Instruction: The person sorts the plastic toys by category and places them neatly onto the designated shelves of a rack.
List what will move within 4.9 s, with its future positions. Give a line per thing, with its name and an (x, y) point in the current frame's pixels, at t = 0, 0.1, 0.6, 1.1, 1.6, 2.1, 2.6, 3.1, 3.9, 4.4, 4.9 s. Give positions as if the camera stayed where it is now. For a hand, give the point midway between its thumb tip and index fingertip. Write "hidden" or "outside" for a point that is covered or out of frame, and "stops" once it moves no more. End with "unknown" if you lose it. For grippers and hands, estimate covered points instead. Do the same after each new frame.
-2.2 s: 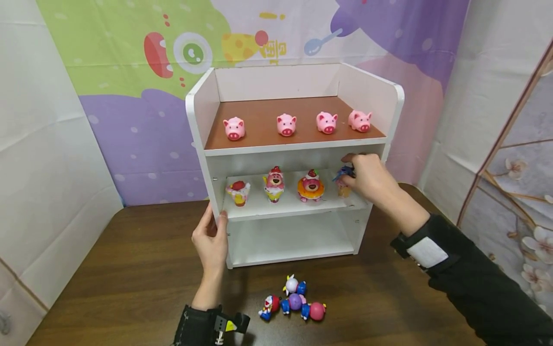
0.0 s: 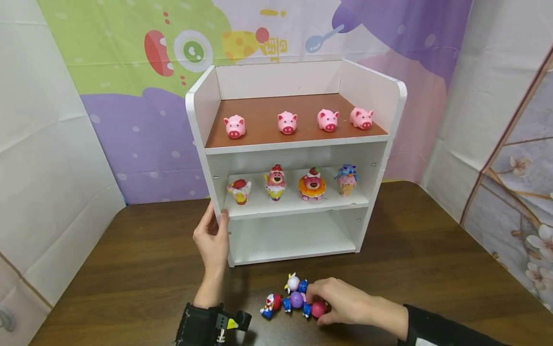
small figurine with pink hat: (315, 309) (315, 310) (318, 307) (334, 299) (336, 310) (335, 306) (333, 301) (333, 301) (333, 262) (332, 238) (335, 234)
right hand: (309, 307) (308, 307) (313, 303) (333, 291) (329, 296) (326, 299) (320, 289) (325, 293) (325, 256) (325, 235) (331, 230)

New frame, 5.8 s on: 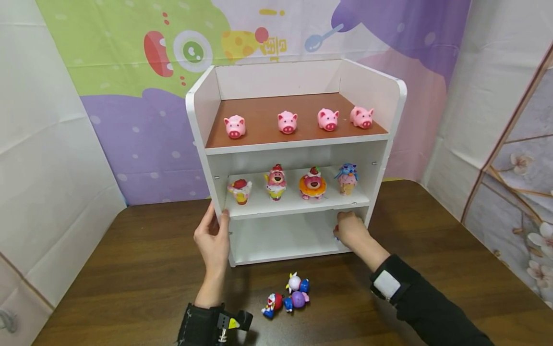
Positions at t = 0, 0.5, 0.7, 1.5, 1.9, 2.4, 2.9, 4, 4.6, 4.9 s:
small white figurine with yellow horns: (297, 284) (297, 284) (297, 284) (294, 281) (291, 282) (296, 279) (300, 271) (308, 276) stops
right hand: (333, 225) (325, 235) (315, 246) (287, 274) (286, 278) (288, 274) (292, 267) (300, 264) (300, 273) (303, 271)

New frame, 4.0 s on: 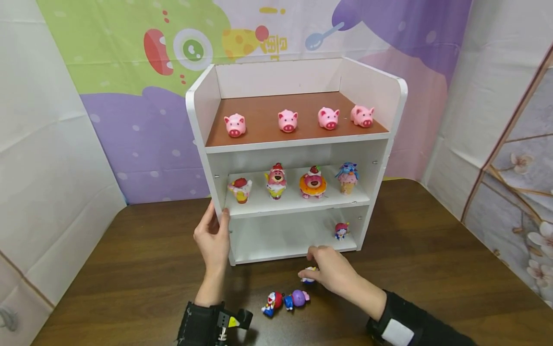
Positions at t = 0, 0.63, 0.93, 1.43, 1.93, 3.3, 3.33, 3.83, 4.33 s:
small white figurine with yellow horns: (308, 275) (308, 274) (311, 273) (315, 279) (315, 279) (316, 258) (315, 256) (313, 237) (313, 235)
right hand: (300, 263) (300, 272) (303, 270) (308, 276) (305, 268) (308, 253) (308, 251) (307, 233) (306, 232)

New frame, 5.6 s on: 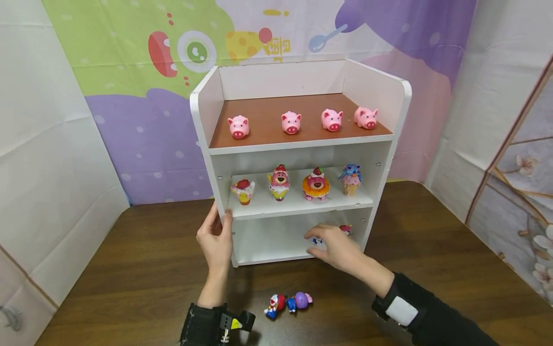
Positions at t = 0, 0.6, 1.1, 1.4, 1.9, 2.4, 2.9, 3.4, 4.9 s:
small figurine with purple hat: (300, 302) (300, 302) (300, 301) (300, 302) (305, 293) (314, 299) (320, 301) (327, 303) (324, 291)
right hand: (301, 241) (291, 289) (292, 296) (293, 297) (301, 291) (314, 292) (316, 292) (313, 295) (316, 290)

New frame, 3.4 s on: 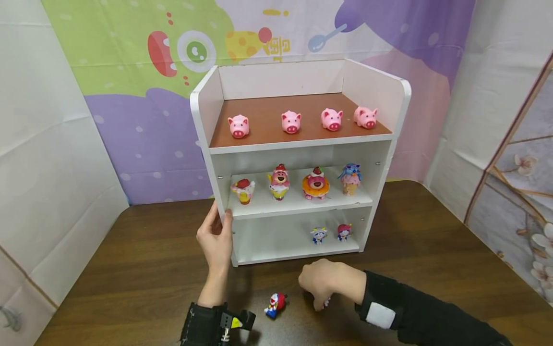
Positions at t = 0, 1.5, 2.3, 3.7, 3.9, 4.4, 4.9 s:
small figurine with purple hat: (327, 302) (324, 290) (323, 287) (314, 277) (306, 269) (291, 249) (286, 243)
right hand: (313, 294) (316, 290) (314, 283) (307, 264) (299, 256) (284, 239) (278, 232)

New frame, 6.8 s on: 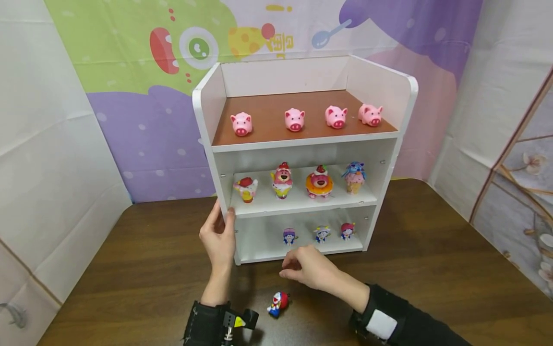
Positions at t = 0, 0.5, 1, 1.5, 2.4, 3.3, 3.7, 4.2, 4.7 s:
small figurine with red hat: (278, 304) (278, 304) (278, 305) (281, 301) (282, 289) (287, 284) (285, 282) (272, 266) (263, 246)
right hand: (279, 268) (274, 284) (274, 292) (275, 288) (279, 276) (279, 276) (280, 277) (266, 262) (256, 242)

